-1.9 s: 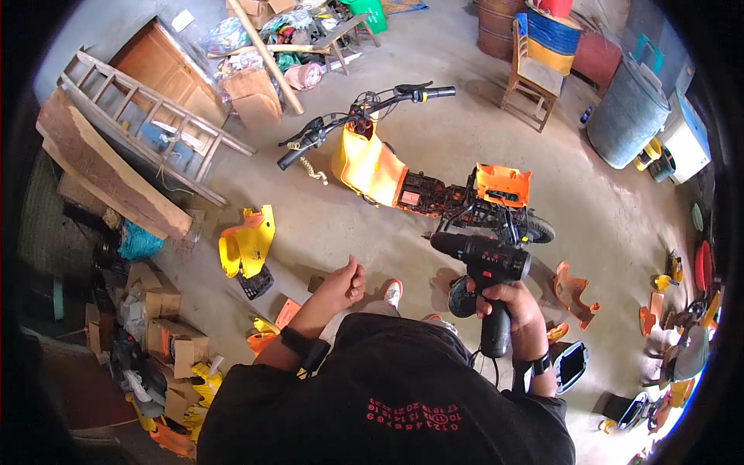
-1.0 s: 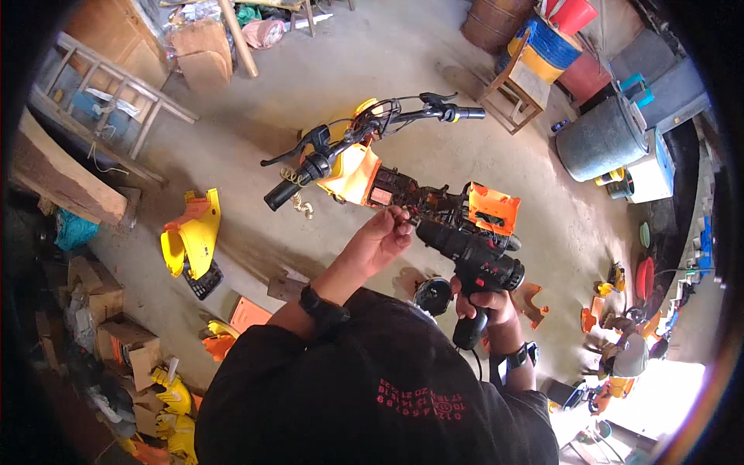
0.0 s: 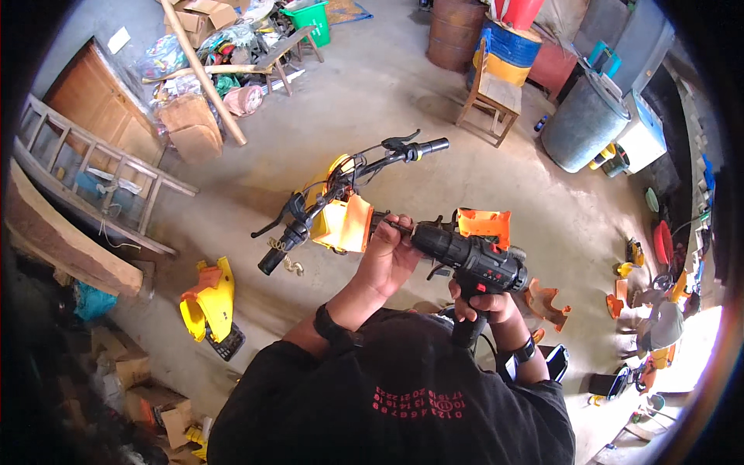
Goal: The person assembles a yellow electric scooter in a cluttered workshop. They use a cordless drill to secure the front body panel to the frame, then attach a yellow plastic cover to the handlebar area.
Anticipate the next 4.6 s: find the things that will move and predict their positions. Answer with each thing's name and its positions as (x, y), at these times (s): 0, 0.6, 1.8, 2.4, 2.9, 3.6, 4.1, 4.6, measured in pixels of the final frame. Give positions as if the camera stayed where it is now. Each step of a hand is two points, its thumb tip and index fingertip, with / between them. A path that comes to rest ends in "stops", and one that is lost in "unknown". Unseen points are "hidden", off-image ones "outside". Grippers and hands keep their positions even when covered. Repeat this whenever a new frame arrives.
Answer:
black cordless drill: (471, 258) (479, 261) (475, 283) (474, 260) (422, 248) (384, 233) (381, 222) (383, 214)
small dark screw: (385, 221) (394, 227) hidden hidden hidden (338, 209) (341, 205) (339, 191)
left hand: (381, 228)/(391, 220) (393, 234)/(398, 222) (423, 205)/(437, 203) (406, 213)/(417, 210) (367, 216)/(374, 212) (336, 214)/(343, 206) (340, 214)/(347, 199) (340, 213)/(308, 203)
right hand: (478, 303)/(455, 273) (477, 303)/(462, 289) (478, 312)/(486, 261) (464, 303)/(457, 281) (423, 275)/(414, 257) (384, 242)/(382, 234) (373, 236)/(372, 232) (380, 233)/(373, 223)

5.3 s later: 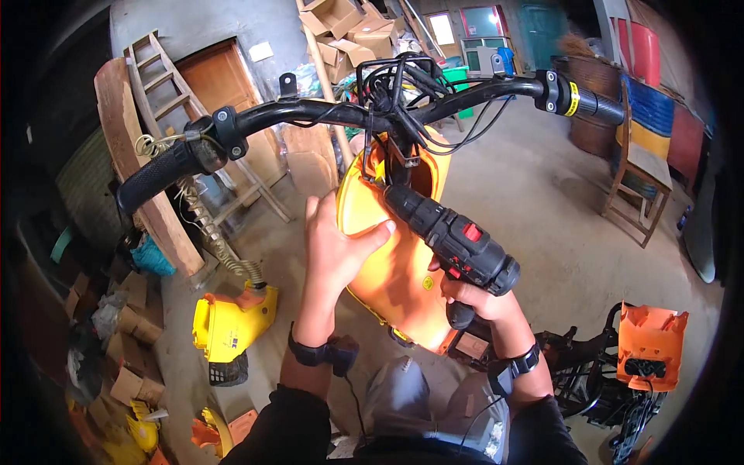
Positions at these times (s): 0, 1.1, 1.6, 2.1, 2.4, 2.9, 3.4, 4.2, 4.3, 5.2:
black cordless drill: (456, 242) (452, 230) (459, 216) (457, 215) (452, 212) (450, 209) (448, 206) (528, 306) (530, 309) (508, 363)
left hand: (388, 226)/(360, 195) (386, 226)/(362, 196) (383, 224)/(363, 198) (380, 224)/(358, 196) (380, 225)/(356, 195) (381, 224)/(358, 195) (382, 223)/(355, 195) (392, 335)/(414, 302) (396, 333)/(420, 302) (389, 295)/(417, 265)
right hand: (452, 285)/(440, 257) (451, 279)/(439, 253) (460, 273)/(444, 248) (456, 273)/(445, 253) (453, 269)/(441, 250) (449, 265)/(441, 253) (449, 263)/(439, 251) (515, 362)/(508, 320) (516, 366)/(509, 323) (485, 415)/(480, 383)

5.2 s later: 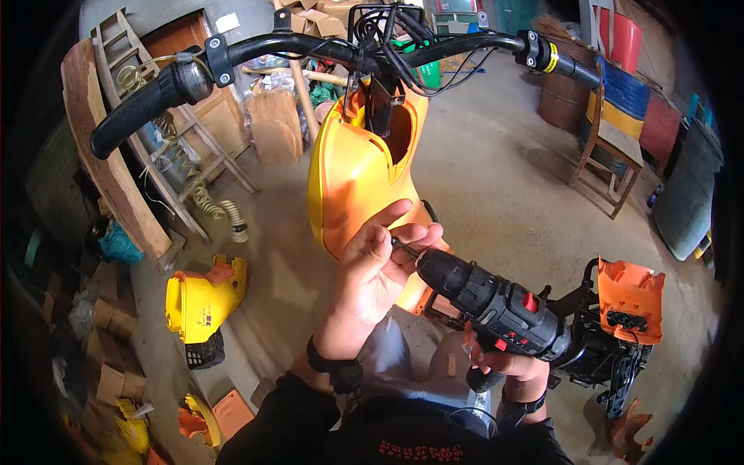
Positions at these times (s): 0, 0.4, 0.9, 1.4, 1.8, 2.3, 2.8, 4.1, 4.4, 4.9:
black cordless drill: (500, 306) (494, 310) (481, 320) (480, 337) (471, 349) (453, 361) (465, 378) (434, 332) stops
left hand: (378, 234)/(404, 204) (381, 232)/(407, 208) (383, 228)/(407, 210) (389, 259)/(399, 234) (449, 389)/(468, 363) (448, 399)/(467, 367) (459, 403)/(474, 391) (423, 351)/(435, 347) stops
right hand: (483, 362)/(474, 329) (477, 352)/(472, 331) (469, 354)/(474, 336) (476, 378)/(469, 356) (466, 386)/(504, 335) (463, 394)/(473, 371) (455, 370)/(443, 368) outside outside outside

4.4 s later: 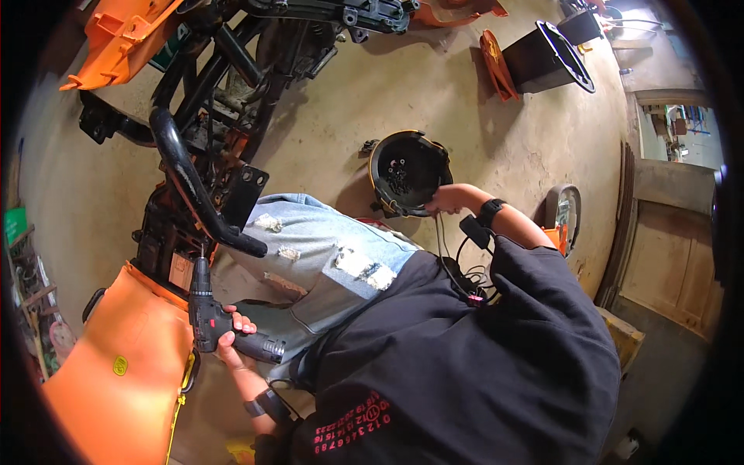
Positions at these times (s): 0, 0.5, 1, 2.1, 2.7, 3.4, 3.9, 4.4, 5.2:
black cordless drill: (209, 319) (212, 312) (212, 313) (213, 303) (217, 306) (245, 329) (247, 335) (241, 329) (233, 327)
left hand: (231, 336)/(229, 309) (232, 330)/(233, 305) (232, 329)/(234, 306) (234, 327)/(236, 304) (244, 318)/(242, 299) (275, 325)/(267, 317) (283, 337)/(276, 329) (272, 328)/(261, 318) (257, 324)/(256, 316)
right hand: (429, 212)/(434, 219) (428, 216)/(428, 219) (418, 169)/(421, 171) (419, 190)/(425, 191) (286, 284)/(284, 275) (288, 330)/(272, 322) (286, 337)/(278, 332) (279, 329)/(271, 324) (269, 322)/(261, 317)

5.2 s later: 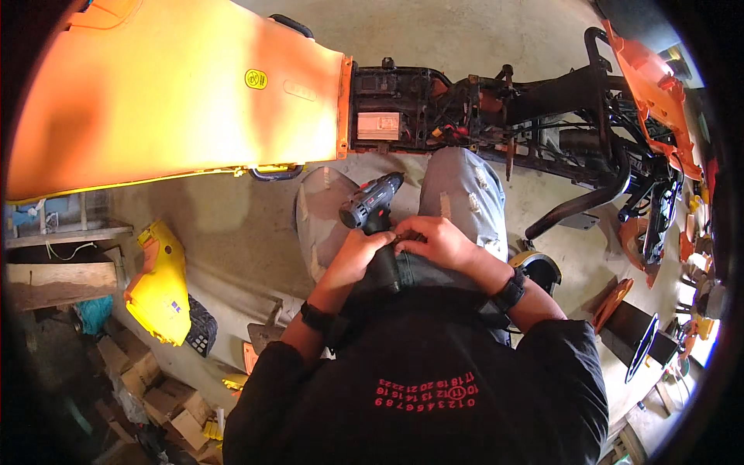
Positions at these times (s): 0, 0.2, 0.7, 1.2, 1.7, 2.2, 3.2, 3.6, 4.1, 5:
black cordless drill: (370, 205) (373, 203) (371, 203) (372, 202) (371, 203) (362, 201) (360, 276) (355, 275) (359, 269) (353, 252)
small dark screw: hidden hidden (404, 235) hidden hidden hidden (434, 186) (423, 185) (441, 173) (430, 169)
left hand: (391, 231)/(394, 226) (393, 233)/(397, 227) (393, 232)/(396, 221) (394, 229)/(396, 221) (392, 229)/(396, 220) (387, 230)/(392, 214) (344, 257)/(371, 262) (355, 266)/(370, 264) (386, 289)/(385, 270) (380, 285)/(378, 260)
right hand: (405, 243)/(404, 233) (407, 241)/(406, 234) (413, 234)/(414, 230) (407, 237)/(402, 230) (417, 224)/(414, 216) (398, 234)/(397, 228) (453, 185)/(430, 182) (441, 188)/(418, 186) (462, 176)/(432, 171) (445, 171)/(409, 170)

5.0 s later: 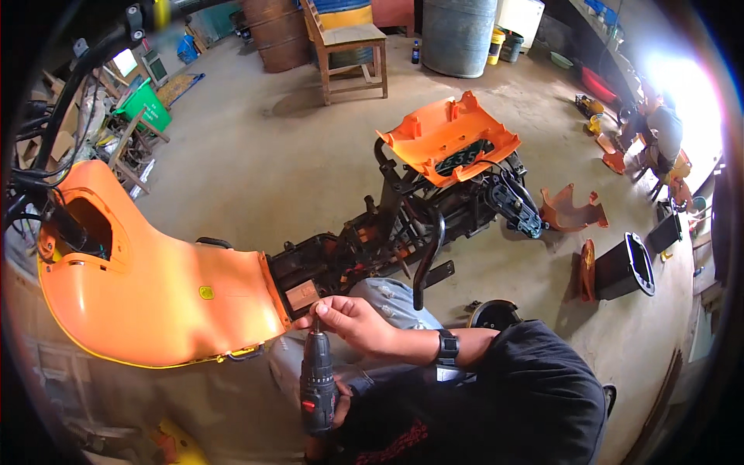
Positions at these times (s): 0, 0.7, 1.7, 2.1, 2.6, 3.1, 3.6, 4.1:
black cordless drill: (317, 384) (338, 370) (338, 378) (328, 389) (324, 378) (269, 328) (281, 296) (275, 300)
small dark screw: (316, 310) (314, 304) (305, 324) (291, 318) (300, 275) (173, 224) (179, 205) (160, 221)
left hand: (349, 398)/(335, 381) (321, 381)/(344, 378) (328, 377)/(345, 373) (331, 380)/(327, 372) (325, 385)/(325, 375) (269, 359)/(271, 326) (296, 320)/(276, 300) (277, 351)/(245, 305)
right hand: (324, 307)/(307, 316) (319, 305)/(316, 315) (306, 311)/(298, 318) (296, 324)/(287, 341) (341, 371)/(288, 319) (329, 392)/(259, 319) (308, 380)/(249, 312) (267, 361)/(233, 293)

